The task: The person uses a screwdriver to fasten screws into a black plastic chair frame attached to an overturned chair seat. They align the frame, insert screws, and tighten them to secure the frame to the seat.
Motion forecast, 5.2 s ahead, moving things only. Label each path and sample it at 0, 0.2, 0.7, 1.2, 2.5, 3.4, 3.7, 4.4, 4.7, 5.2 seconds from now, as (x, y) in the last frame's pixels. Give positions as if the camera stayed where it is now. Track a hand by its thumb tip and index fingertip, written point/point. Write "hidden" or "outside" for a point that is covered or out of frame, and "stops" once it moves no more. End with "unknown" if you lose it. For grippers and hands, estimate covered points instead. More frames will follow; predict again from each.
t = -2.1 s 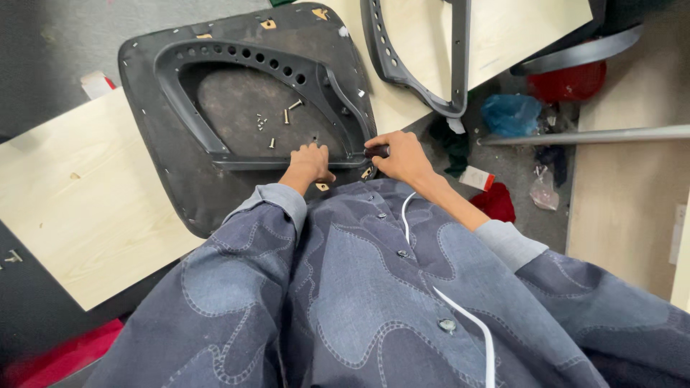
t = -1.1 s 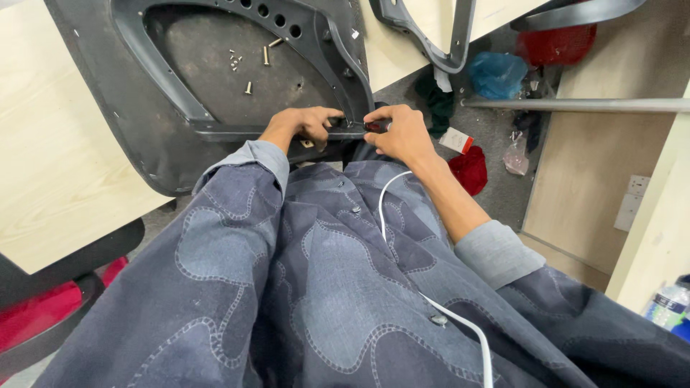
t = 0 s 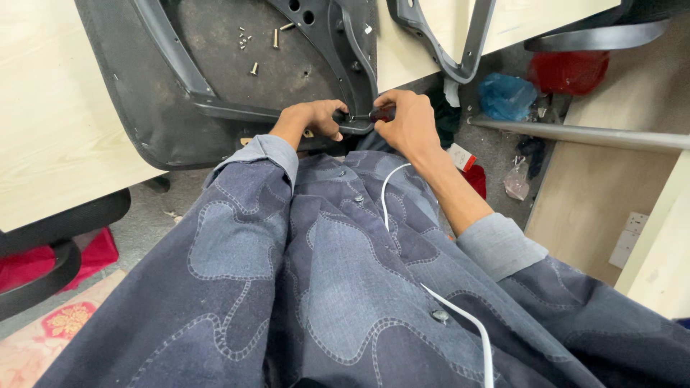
screwdriver with red and black handle: (377, 114) (379, 114) (405, 118) (406, 126) (403, 127) (403, 125) (403, 124) (401, 125) (401, 126) (394, 120)
small metal screw: hidden hidden (357, 121) (356, 122) hidden hidden hidden (249, 54) hidden hidden
left hand: (338, 140)/(345, 111) (339, 141)/(345, 112) (350, 121)/(346, 112) (343, 121)/(351, 119) (355, 130)/(354, 116) (359, 131)/(356, 122) (355, 126)/(352, 123) (242, 53)/(241, 60) (231, 51)/(236, 54) (309, 148)/(310, 126)
right hand: (380, 122)/(379, 104) (386, 121)/(376, 109) (409, 131)/(408, 113) (409, 137)/(408, 119) (406, 138)/(405, 120) (407, 136)/(406, 118) (408, 135)/(406, 118) (403, 138)/(403, 119) (405, 137)/(404, 118) (393, 123)/(399, 110)

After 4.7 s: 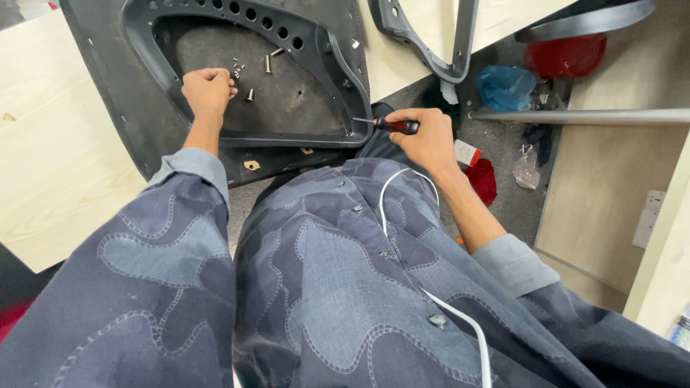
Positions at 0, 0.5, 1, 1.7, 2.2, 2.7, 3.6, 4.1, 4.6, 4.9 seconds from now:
black plastic armrest frame with holes: (305, 53) (305, 55) (295, 59) (305, 89) (304, 98) (300, 97) (285, 150) (273, 152) (264, 156) (260, 158)
screwdriver with red and black handle: (388, 125) (380, 119) (375, 119) (346, 127) (343, 118) (335, 114) (329, 125) (293, 134) (273, 137) (266, 147)
left hand: (224, 71)/(229, 73) (305, 156)/(305, 135) (284, 154)/(280, 145) (242, 146)/(233, 151) (246, 158)/(248, 136) (247, 146)/(234, 142) (209, 116)/(206, 100) (208, 137)/(190, 106) (266, 158)/(257, 136) (273, 155)/(267, 131)
right hand: (393, 136)/(391, 117) (380, 122)/(385, 109) (374, 124)/(381, 111) (345, 133)/(349, 114) (342, 124)/(347, 104) (338, 124)/(342, 103) (330, 133)/(331, 113) (292, 141)/(291, 124) (274, 148)/(270, 131) (265, 157)/(257, 146)

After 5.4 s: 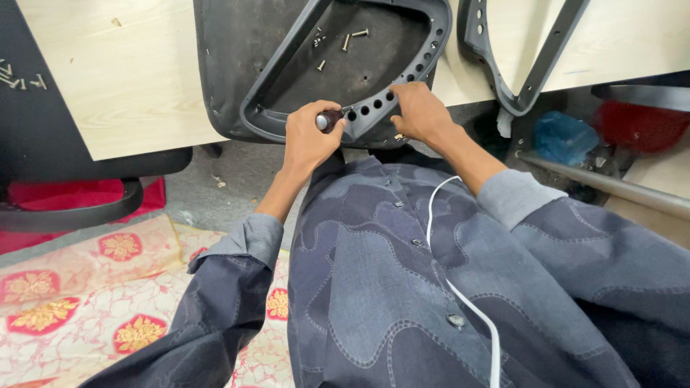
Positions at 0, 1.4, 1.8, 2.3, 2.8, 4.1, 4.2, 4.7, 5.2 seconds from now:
screwdriver with red and black handle: (330, 119) (346, 121) (345, 122) (346, 124) (345, 130) (352, 121) stops
left hand: (341, 121)/(337, 109) (349, 127)/(346, 122) (344, 117)/(339, 124) (345, 141)/(341, 122) (346, 138)/(334, 139) (356, 122)/(346, 124) (351, 120)/(345, 131) (347, 119)/(341, 126) (355, 129)/(338, 127)
right hand: (394, 120)/(393, 88) (410, 118)/(390, 93) stops

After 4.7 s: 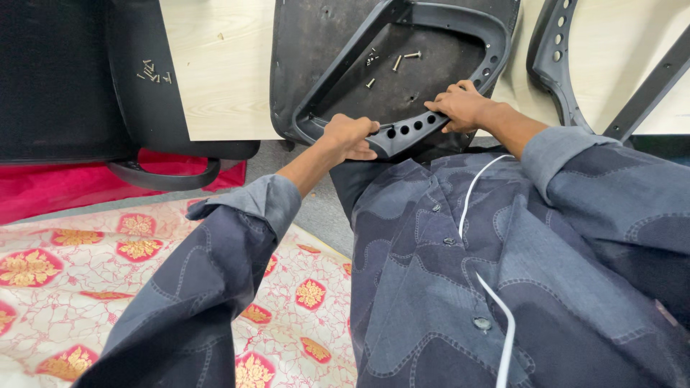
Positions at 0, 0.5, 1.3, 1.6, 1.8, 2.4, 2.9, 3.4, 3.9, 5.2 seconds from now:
screwdriver with red and black handle: (373, 127) (373, 127) (367, 125) (369, 126) (370, 129) (362, 129) (368, 128) (364, 130) (367, 130) (361, 137)
left hand: (372, 126)/(368, 132) (377, 135)/(362, 132) (364, 132)/(352, 123) (365, 135)/(354, 128) (371, 134)/(353, 137) (361, 131)/(345, 135) (367, 132)/(350, 132) (360, 131)/(349, 136) (361, 143)/(355, 133) (360, 148)/(351, 138)
right hand: (447, 132)/(428, 106) (447, 132)/(427, 106) (446, 134)/(428, 107) (446, 133)/(428, 106) (448, 134)/(429, 108) (446, 133)/(427, 107) (445, 133)/(426, 106) (445, 133)/(426, 107) (413, 152)/(408, 123) (398, 132)/(396, 130)

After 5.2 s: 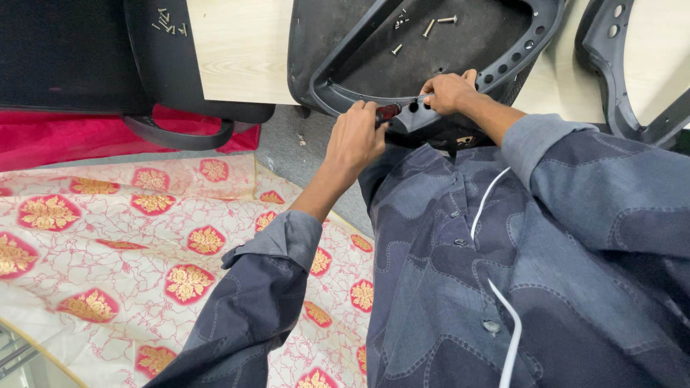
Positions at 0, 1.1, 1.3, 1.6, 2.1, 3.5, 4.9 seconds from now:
left hand: (383, 124)/(374, 112) (382, 108)/(365, 118) (382, 106)/(369, 112) (385, 123)/(382, 103) (381, 107)/(374, 108) (394, 122)/(386, 122) (372, 118)/(386, 141)

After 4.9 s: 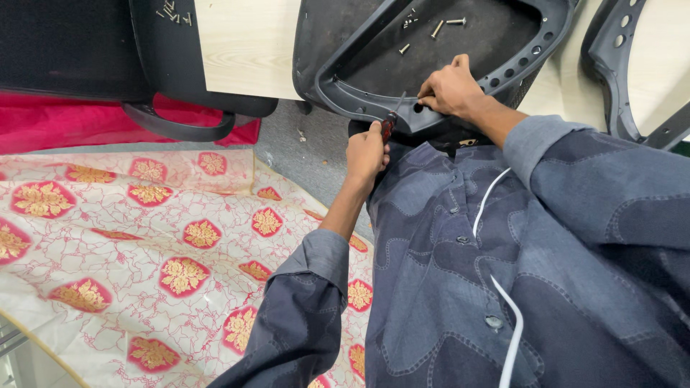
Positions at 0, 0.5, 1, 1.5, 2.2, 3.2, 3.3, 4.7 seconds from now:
black plastic armrest frame with holes: (408, 111) (410, 113) (410, 113) (410, 113) (410, 113) (356, 142) (345, 139) (305, 76)
screwdriver with red and black handle: (389, 124) (388, 124) (394, 117) (402, 111) (429, 107) (449, 109) (451, 110) (440, 149)
left hand: (376, 121)/(389, 144) (374, 123)/(387, 145) (380, 117)/(396, 138) (389, 114)/(404, 137) (440, 133)/(439, 126) (426, 143)/(445, 97) (412, 145)/(438, 105) (427, 163)/(426, 135)
right hand: (421, 104)/(424, 98) (429, 100)/(435, 98) (434, 33)/(436, 37) (442, 9)/(442, 18) (425, 117)/(427, 129) (454, 120)/(465, 130) (459, 119)/(468, 129) (449, 153)/(450, 135)

